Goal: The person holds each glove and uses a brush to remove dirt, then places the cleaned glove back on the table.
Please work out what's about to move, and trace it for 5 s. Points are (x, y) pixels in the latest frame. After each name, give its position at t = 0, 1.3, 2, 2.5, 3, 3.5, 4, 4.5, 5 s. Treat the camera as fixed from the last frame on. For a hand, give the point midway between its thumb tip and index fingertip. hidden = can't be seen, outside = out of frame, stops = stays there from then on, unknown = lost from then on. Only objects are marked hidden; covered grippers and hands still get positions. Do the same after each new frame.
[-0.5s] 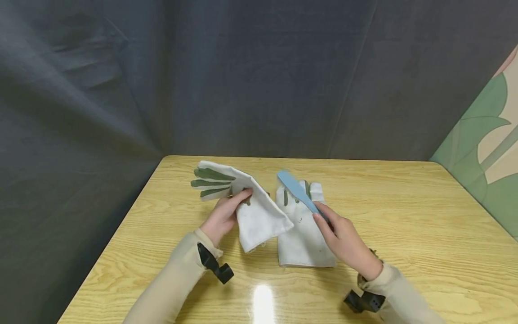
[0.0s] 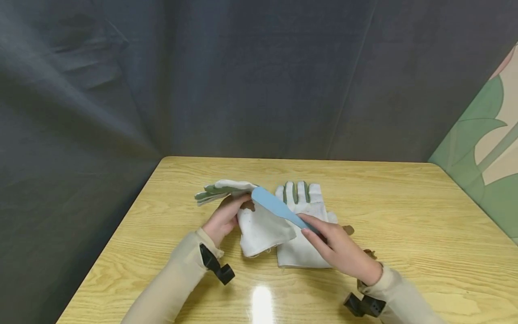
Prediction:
white and green work glove: (254, 214) (265, 214) (262, 212) (266, 215) (257, 207) (263, 212) (255, 208) (260, 210) (253, 206)
light blue brush: (282, 209) (276, 199) (281, 204) (274, 196) (281, 202) (275, 197) (282, 203) (276, 196) (284, 202)
small brown dirt scrap: (249, 206) (260, 200) (257, 198) (262, 201) (258, 197) (260, 199) (258, 199) (262, 201) (257, 197)
left hand: (259, 195) (256, 192) (251, 190) (256, 191) (247, 189) (251, 190) (246, 188) (250, 189) (245, 187)
right hand: (306, 221) (296, 213) (301, 217) (295, 210) (302, 215) (296, 210) (303, 215) (295, 210) (304, 214)

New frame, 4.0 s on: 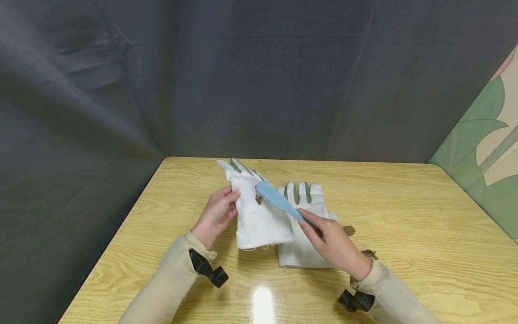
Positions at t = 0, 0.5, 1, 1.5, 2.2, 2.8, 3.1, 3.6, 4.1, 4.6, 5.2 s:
white and green work glove: (257, 208) (261, 210) (255, 206) (257, 208) (250, 204) (246, 200) (244, 199) (240, 199) (235, 202) (225, 200) (210, 216)
light blue brush: (283, 203) (277, 196) (285, 202) (274, 197) (278, 197) (282, 204) (284, 206) (289, 207) (296, 213) (309, 211) (319, 214)
left hand: (247, 189) (251, 190) (246, 187) (246, 186) (241, 184) (238, 184) (236, 184) (230, 183) (226, 184) (214, 180) (199, 201)
right hand: (304, 215) (296, 210) (305, 214) (294, 211) (298, 211) (300, 218) (302, 218) (303, 218) (308, 223) (323, 221) (334, 224)

